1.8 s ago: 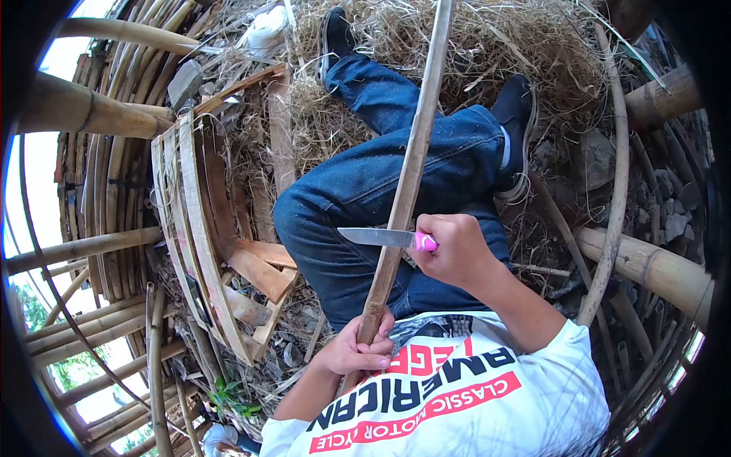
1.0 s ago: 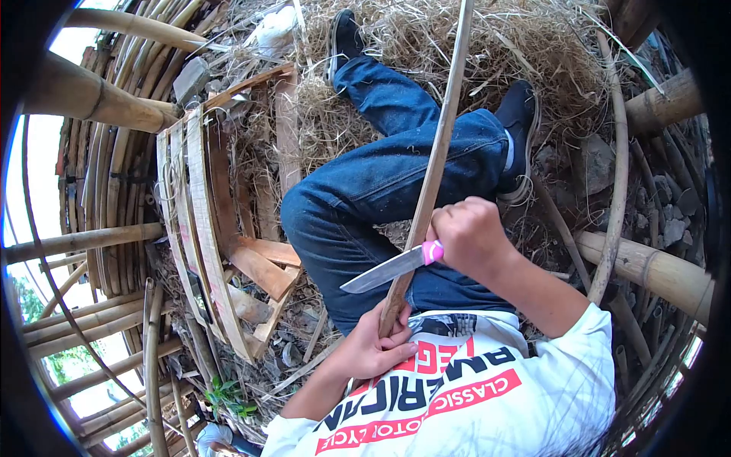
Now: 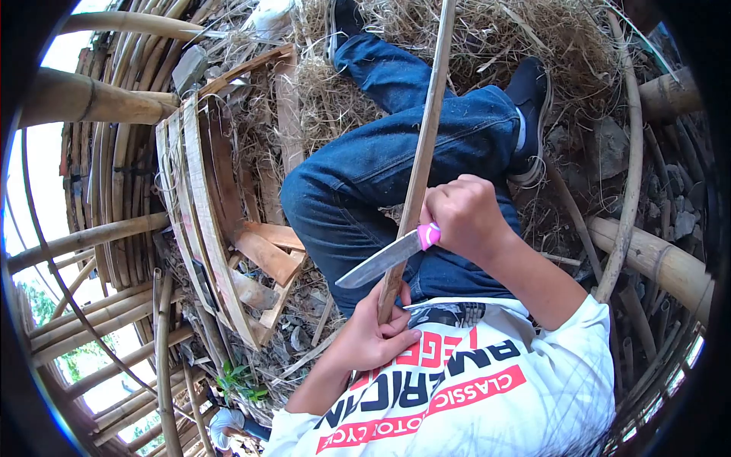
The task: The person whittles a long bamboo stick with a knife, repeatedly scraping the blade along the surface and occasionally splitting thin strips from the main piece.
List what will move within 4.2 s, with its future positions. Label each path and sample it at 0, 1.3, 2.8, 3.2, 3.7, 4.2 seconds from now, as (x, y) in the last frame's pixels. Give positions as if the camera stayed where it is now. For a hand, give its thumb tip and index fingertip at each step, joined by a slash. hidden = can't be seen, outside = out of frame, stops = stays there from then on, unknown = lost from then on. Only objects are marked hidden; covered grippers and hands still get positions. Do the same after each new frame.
long split bamboo stick: (421, 169) (411, 164) (439, 166) (436, 166) (418, 166) (404, 170)
knife with pink handle: (402, 248) (440, 181) (410, 235) (412, 235) (407, 220) (443, 88)
left hand: (422, 332)/(406, 298) (403, 312)/(404, 291) (406, 291)/(404, 304) (404, 291)/(404, 302) (398, 289)/(397, 299) (381, 294)/(385, 307)
right hand: (422, 204)/(431, 205) (453, 198)/(460, 198) (425, 250)/(455, 230) (428, 248)/(452, 225) (419, 230)/(445, 209) (455, 102)/(476, 110)

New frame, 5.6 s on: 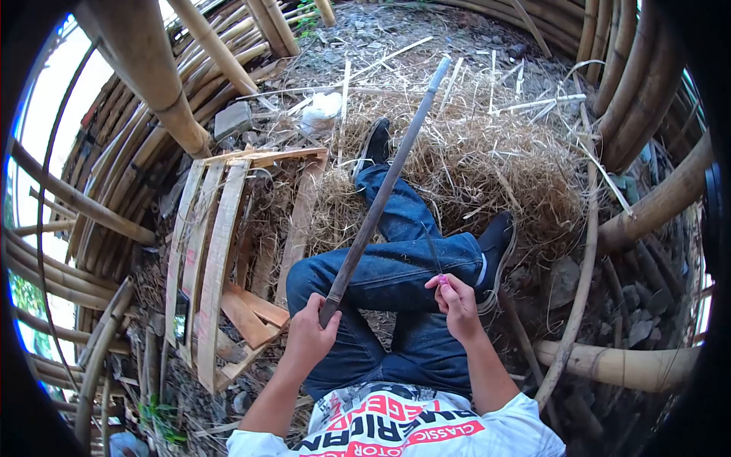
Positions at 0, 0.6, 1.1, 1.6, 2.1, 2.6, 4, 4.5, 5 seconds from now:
long split bamboo stick: (368, 228) (380, 237) (383, 239) (381, 249) (375, 264) (375, 264) (376, 274) (374, 286) (382, 279)
knife with pink handle: (437, 263) (517, 181) (519, 176) (453, 203) (450, 233) (451, 234) (361, 299) (401, 270) (367, 310)
left hand: (337, 309)/(325, 305) (344, 322)/(332, 314) (344, 319)/(333, 314) (350, 315)/(332, 310) (151, 266)/(148, 270) (292, 224)/(287, 224) (326, 351)/(329, 357) (324, 357)/(327, 365) (338, 366)/(334, 369)
right hand: (443, 279)/(428, 285) (533, 186)/(512, 197) (532, 170)/(514, 178) (444, 216)/(439, 232) (447, 231)/(426, 235) (443, 236)/(426, 238) (366, 306)/(381, 310) (400, 281)/(418, 287) (371, 319)/(390, 315)

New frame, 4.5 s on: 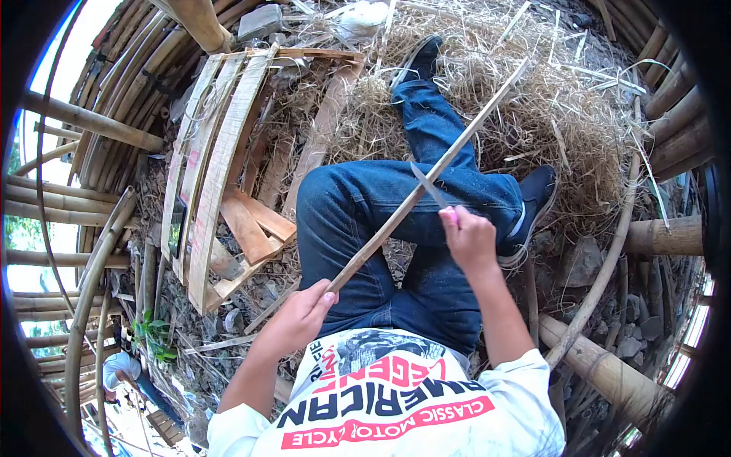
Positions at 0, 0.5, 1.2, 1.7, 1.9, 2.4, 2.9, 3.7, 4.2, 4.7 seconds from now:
long split bamboo stick: (403, 210) (414, 204) (436, 207) (439, 206) (439, 206) (433, 206) (437, 206) (421, 214) (424, 199) (416, 196)
knife with pink handle: (439, 199) (392, 239) (399, 245) (404, 242) (405, 242) (422, 206) (400, 243) (486, 185) (448, 195) (427, 204)
left hand: (331, 289)/(333, 299) (347, 303)/(341, 305) (356, 293)/(352, 301) (360, 292)/(353, 298) (358, 292)/(353, 299) (351, 295)/(345, 309) (349, 295)/(344, 309) (337, 304)/(338, 317) (338, 289)/(343, 308) (331, 286)/(331, 306)
right hand: (436, 211)/(452, 222) (396, 250)/(418, 250) (403, 256)/(430, 252) (406, 254)/(439, 246) (415, 242)/(444, 237) (427, 221)/(435, 222) (407, 257)/(422, 257) (488, 195)/(493, 206) (457, 212)/(450, 215) (444, 208)/(438, 218)

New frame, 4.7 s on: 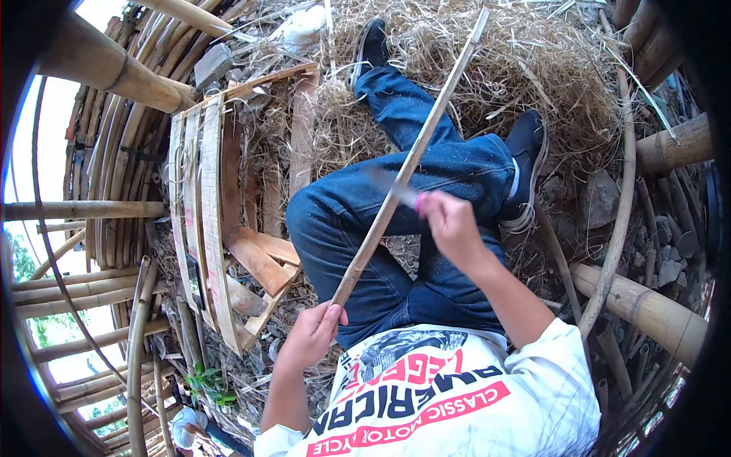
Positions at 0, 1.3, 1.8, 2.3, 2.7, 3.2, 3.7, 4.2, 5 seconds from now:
long split bamboo stick: (399, 189) (397, 204) (399, 204) (396, 204) (404, 208) (396, 214) (403, 229) (419, 242) (411, 250)
knife with pink handle: (407, 195) (383, 225) (380, 233) (384, 231) (370, 244) (376, 246) (379, 260) (405, 277) (399, 278)
left hand: (337, 303)/(343, 321) (344, 299)/(346, 320) (347, 300)/(353, 315) (344, 297)/(349, 311) (355, 297)/(355, 306) (354, 297)/(353, 306) (367, 309)/(366, 317) (387, 328)/(383, 328) (382, 331)/(380, 330)
right hand: (424, 195)/(423, 206) (397, 224)/(404, 240) (394, 241)/(403, 244) (394, 240)/(409, 249) (383, 254)/(399, 261) (381, 258)/(398, 263) (385, 267)/(402, 268) (410, 285)/(428, 286) (403, 287)/(424, 285)

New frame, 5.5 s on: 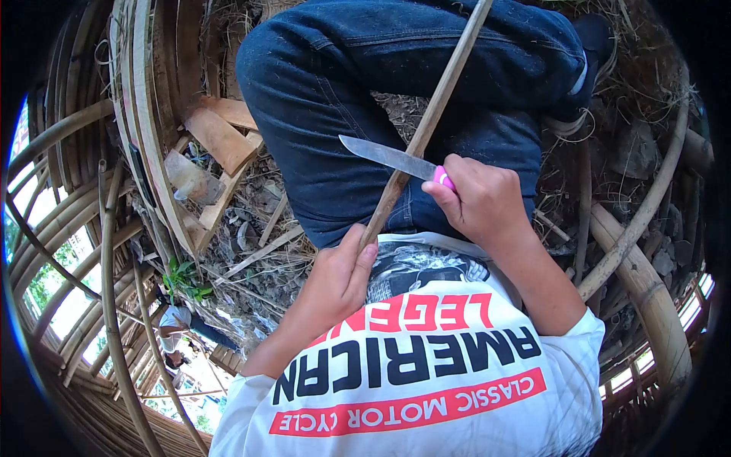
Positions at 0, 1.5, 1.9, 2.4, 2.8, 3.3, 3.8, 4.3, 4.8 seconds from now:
long split bamboo stick: (425, 130) (426, 147) (384, 139) (386, 126) (389, 117) (420, 106) (454, 105) (416, 51) (445, 23)
knife with pink handle: (415, 166) (422, 174) (379, 149) (386, 138) (435, 67) (389, 152) (519, 18) (383, 131) (409, 93)
left hand: (372, 242)/(369, 243) (372, 254)/(369, 254) (356, 251)/(357, 251) (351, 252)/(356, 255) (354, 253)/(358, 257) (375, 250)/(376, 252) (374, 264)/(373, 269) (341, 241)/(345, 268) (371, 228)/(367, 239)
right hand: (418, 185)/(447, 178) (448, 162)/(459, 177) (406, 158)/(419, 145) (413, 124)/(426, 121) (466, 84)/(472, 82) (419, 145)/(437, 141) (527, 23)/(532, 42) (402, 168)/(412, 136) (395, 120)/(388, 133)

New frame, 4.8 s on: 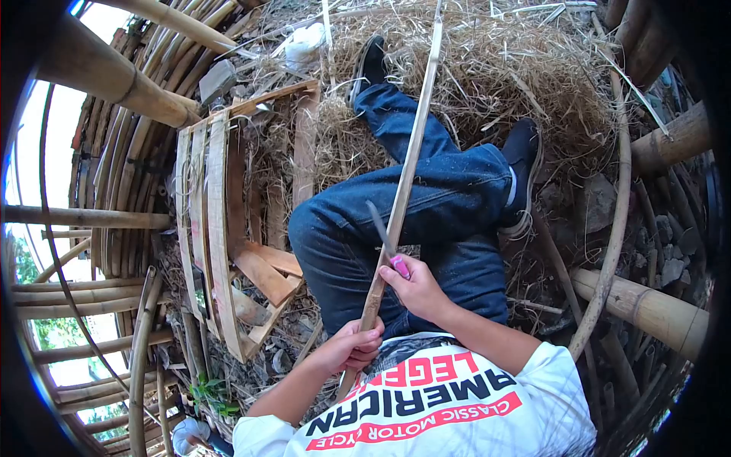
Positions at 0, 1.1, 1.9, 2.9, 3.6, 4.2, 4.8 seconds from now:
long split bamboo stick: (401, 203) (391, 211) (399, 214) (401, 219) (400, 221) (401, 226) (403, 228)
knife with pink handle: (388, 248) (368, 252) (404, 218) (376, 263) (386, 245) (392, 239) (390, 237)
left hand: (375, 323)/(375, 333) (364, 317)/(360, 320) (382, 339)/(371, 329) (387, 349)/(379, 331) (387, 350)/(378, 327) (389, 355)/(379, 331) (388, 360)/(381, 333)
right hand: (382, 265)/(381, 272) (378, 257)/(402, 259) (405, 229)/(428, 232) (386, 272)/(408, 271) (391, 257)/(417, 257) (401, 247)/(425, 248) (398, 243)/(421, 245)

